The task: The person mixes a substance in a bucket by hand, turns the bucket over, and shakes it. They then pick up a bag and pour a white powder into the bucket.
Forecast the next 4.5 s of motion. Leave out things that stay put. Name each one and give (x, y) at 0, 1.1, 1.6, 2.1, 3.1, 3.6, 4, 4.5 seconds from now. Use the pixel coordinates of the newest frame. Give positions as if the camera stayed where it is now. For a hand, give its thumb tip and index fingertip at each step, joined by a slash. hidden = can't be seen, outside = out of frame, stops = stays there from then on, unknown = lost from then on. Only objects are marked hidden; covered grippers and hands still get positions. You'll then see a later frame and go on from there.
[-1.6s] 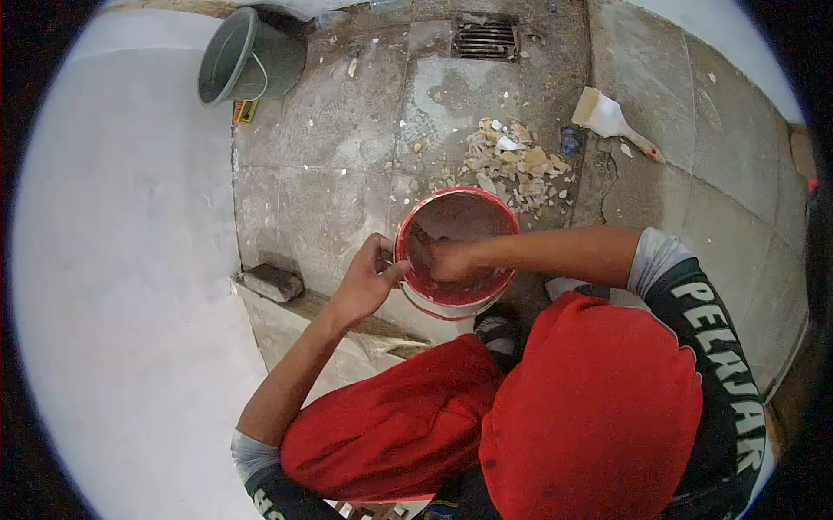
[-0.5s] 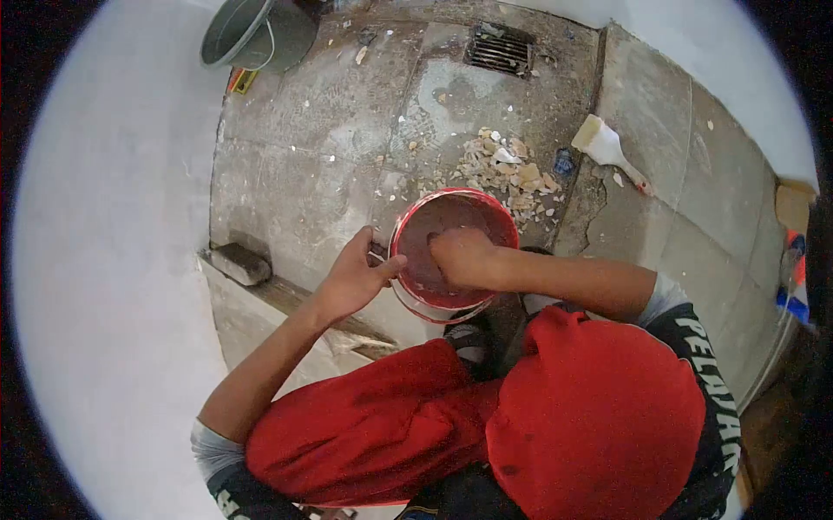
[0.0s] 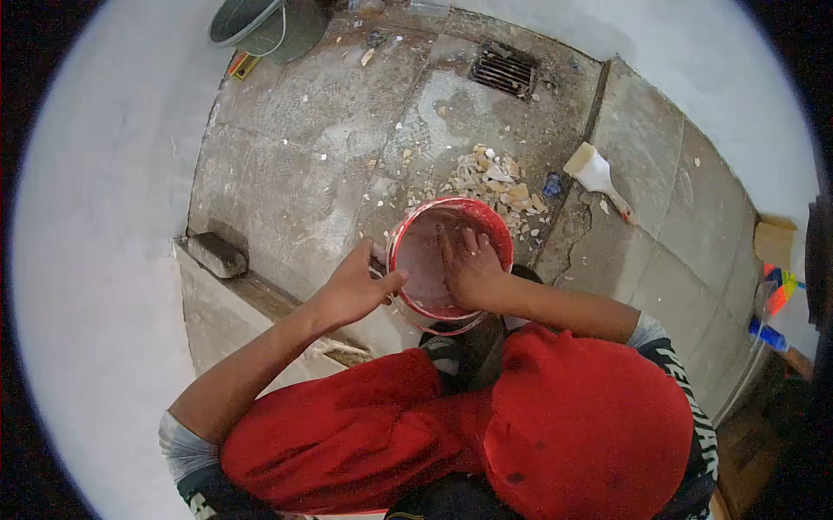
right hand: (456, 279)/(445, 231) (456, 274)/(448, 225) (451, 271)/(449, 223) (444, 282)/(441, 224) (439, 282)/(445, 228) (440, 284)/(441, 225) (431, 275)/(441, 216) (447, 276)/(443, 256)

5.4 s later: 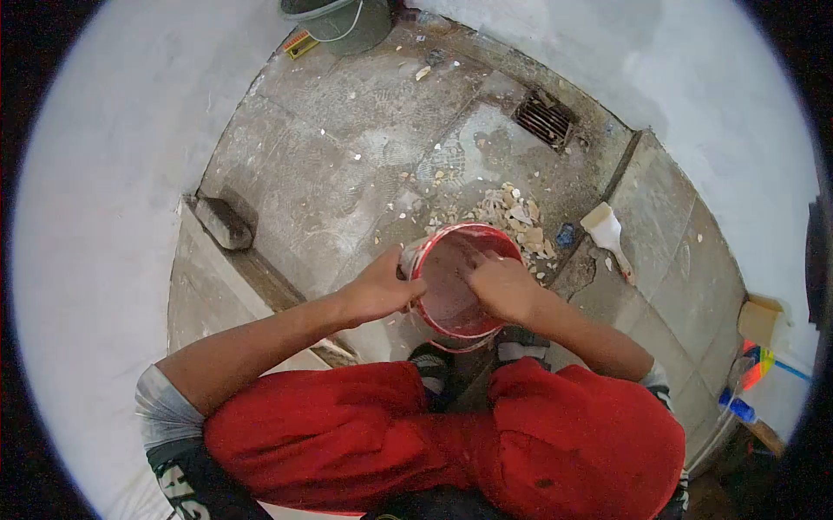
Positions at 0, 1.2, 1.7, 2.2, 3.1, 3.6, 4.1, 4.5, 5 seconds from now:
red and white paint bucket: (465, 283) (460, 281) (462, 272) (417, 231) (450, 168) (388, 178) (379, 206) (397, 241) (363, 220)
left hand: (426, 282)/(409, 271) (427, 280)/(412, 269) (411, 267)/(404, 252) (377, 216)/(369, 231) (286, 170)/(289, 179) (292, 184)/(295, 188) (297, 187)/(301, 193) (291, 187)/(295, 193) (365, 155)/(364, 102)
right hand: (476, 287)/(471, 275) (473, 274)/(467, 271) (498, 255)/(500, 246) (419, 289)/(424, 271) (473, 164)/(447, 159) (461, 175)/(434, 175) (456, 169)/(435, 172) (461, 205)/(457, 209) (439, 176)/(417, 177)

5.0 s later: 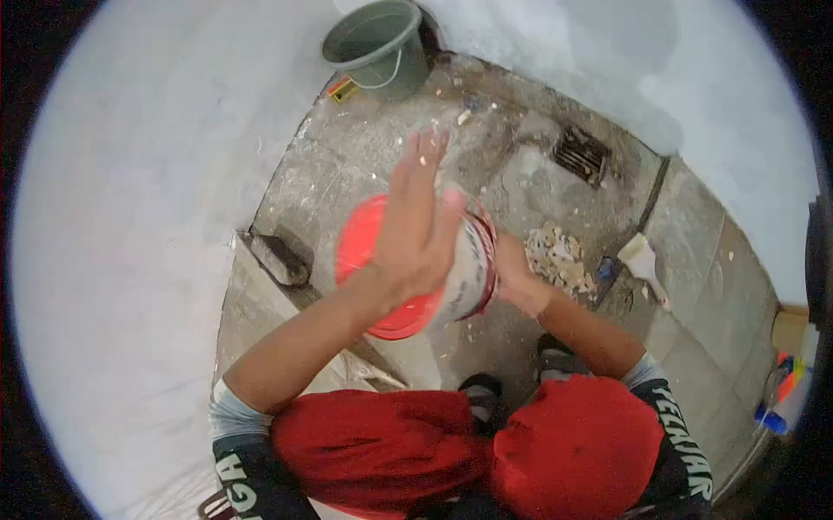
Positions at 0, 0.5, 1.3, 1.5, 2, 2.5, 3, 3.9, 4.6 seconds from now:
red and white paint bucket: (423, 266) (456, 281) (486, 327) (469, 339) (477, 328) (479, 317) (632, 166) (679, 271) (628, 247)
left hand: (426, 212)/(422, 164) (412, 237)/(409, 228) (452, 296)/(444, 283) (349, 237)/(320, 213) (460, 277)/(440, 234) (462, 286)/(451, 242) (328, 309)/(325, 287) (361, 314)/(362, 295) (372, 313)/(377, 297)
right hand: (487, 222)/(468, 223) (510, 256)/(492, 258) (527, 284)/(526, 300) (516, 287)/(522, 300) (526, 285)/(536, 302) (530, 278)/(534, 294) (602, 197)/(581, 195) (611, 264)/(617, 273) (568, 282)/(571, 285)

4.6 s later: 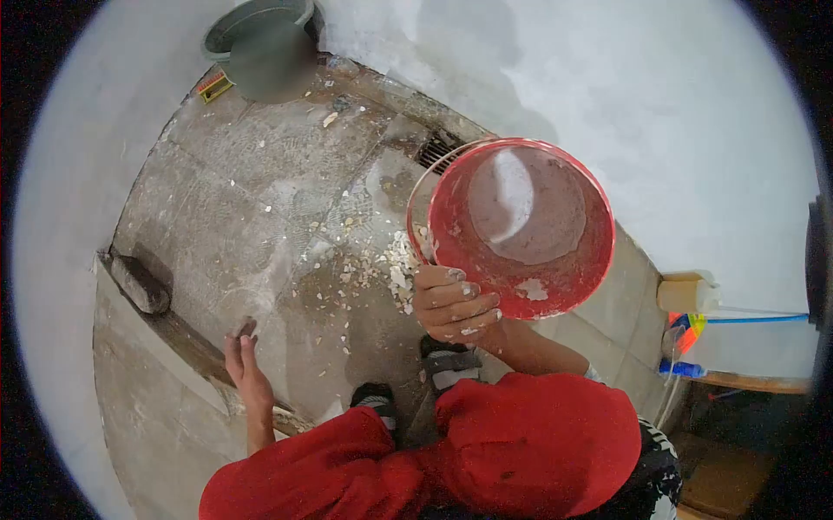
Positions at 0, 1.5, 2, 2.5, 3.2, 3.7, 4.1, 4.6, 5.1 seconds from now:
red and white paint bucket: (521, 229) (367, 349) (362, 294) (365, 303) (355, 299) (345, 322) (347, 320) (349, 328) (349, 327)
left hand: (242, 335)/(244, 316) (302, 338)/(304, 331) (249, 336)/(277, 313) (273, 339)/(288, 324) (321, 335)/(304, 342) (334, 348)/(312, 352) (331, 350)/(310, 354) (340, 355)/(316, 356) (340, 353)/(317, 356)
right hand: (459, 270)/(463, 273) (386, 284)/(392, 296) (390, 361)/(399, 355) (406, 365)/(409, 359) (415, 341)/(405, 333) (397, 322)/(390, 282) (398, 321)/(390, 283) (395, 333)/(405, 287) (400, 325)/(403, 286)

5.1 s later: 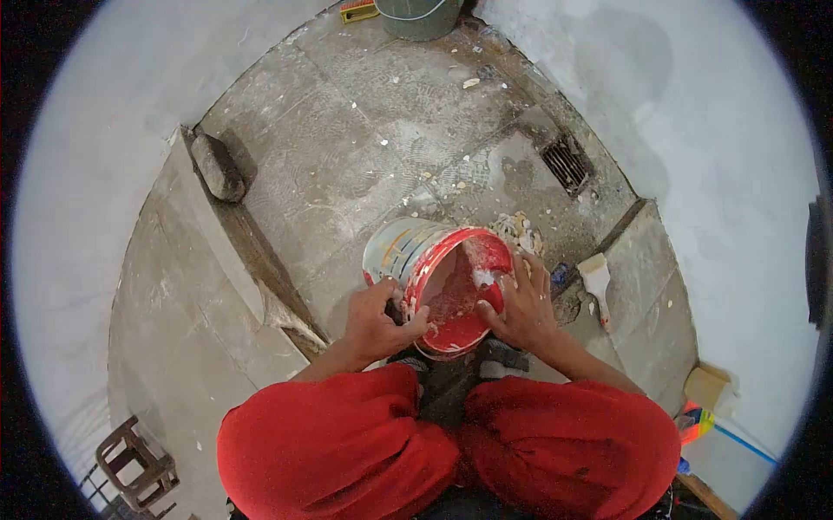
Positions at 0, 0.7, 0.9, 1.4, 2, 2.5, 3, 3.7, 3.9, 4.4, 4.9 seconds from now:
red and white paint bucket: (440, 286) (373, 294) (356, 292) (309, 270) (216, 482) outside outside outside outside outside outside
left hand: (424, 309)/(400, 303) (323, 297)/(331, 285) (307, 303)/(315, 290) (272, 299)/(275, 287) outside outside outside outside outside outside outside
right hand: (486, 303)/(504, 268) (490, 340)/(498, 317) (480, 361)/(482, 350) (482, 344)/(482, 337) outside unknown

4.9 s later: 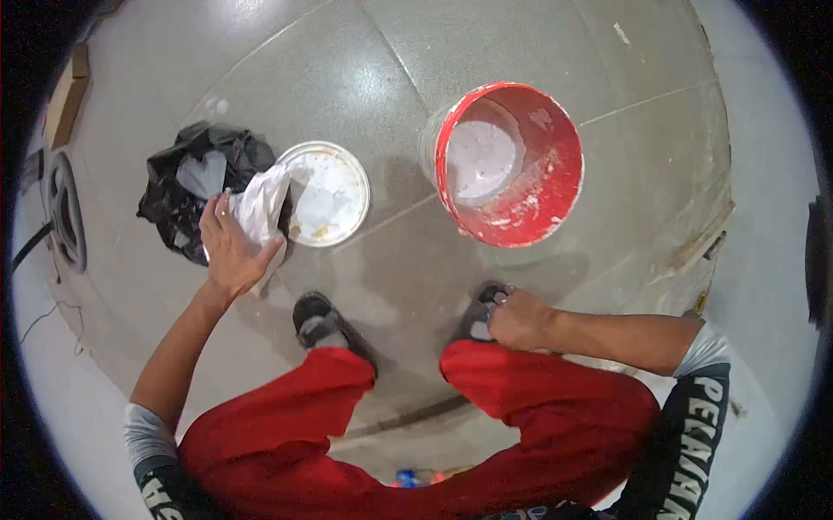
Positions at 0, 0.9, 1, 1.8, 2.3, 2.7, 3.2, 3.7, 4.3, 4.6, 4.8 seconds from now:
white bag of powder: (262, 214) (249, 247) (249, 250) (244, 309) (662, 492) (618, 367) (572, 312) (616, 337) (630, 307) (622, 297) (613, 282)
left hand: (273, 235)/(228, 191) (251, 227)/(241, 208) (244, 239)/(238, 217) (219, 360)/(202, 334) outside/(667, 504) (706, 353)/(707, 328) (621, 245)/(637, 249) (609, 205)/(636, 192) (577, 196)/(637, 203) (580, 186)/(632, 188) (578, 191)/(633, 197)
right hand: (505, 330)/(507, 324) (515, 289)/(529, 277) (517, 290)/(531, 278) (511, 307)/(530, 287) (790, 297)/(725, 248) (702, 364)/(621, 275) (607, 331)/(565, 297) (610, 387)/(637, 325) (657, 309)/(695, 274) (655, 309)/(688, 265) (646, 300)/(669, 263)

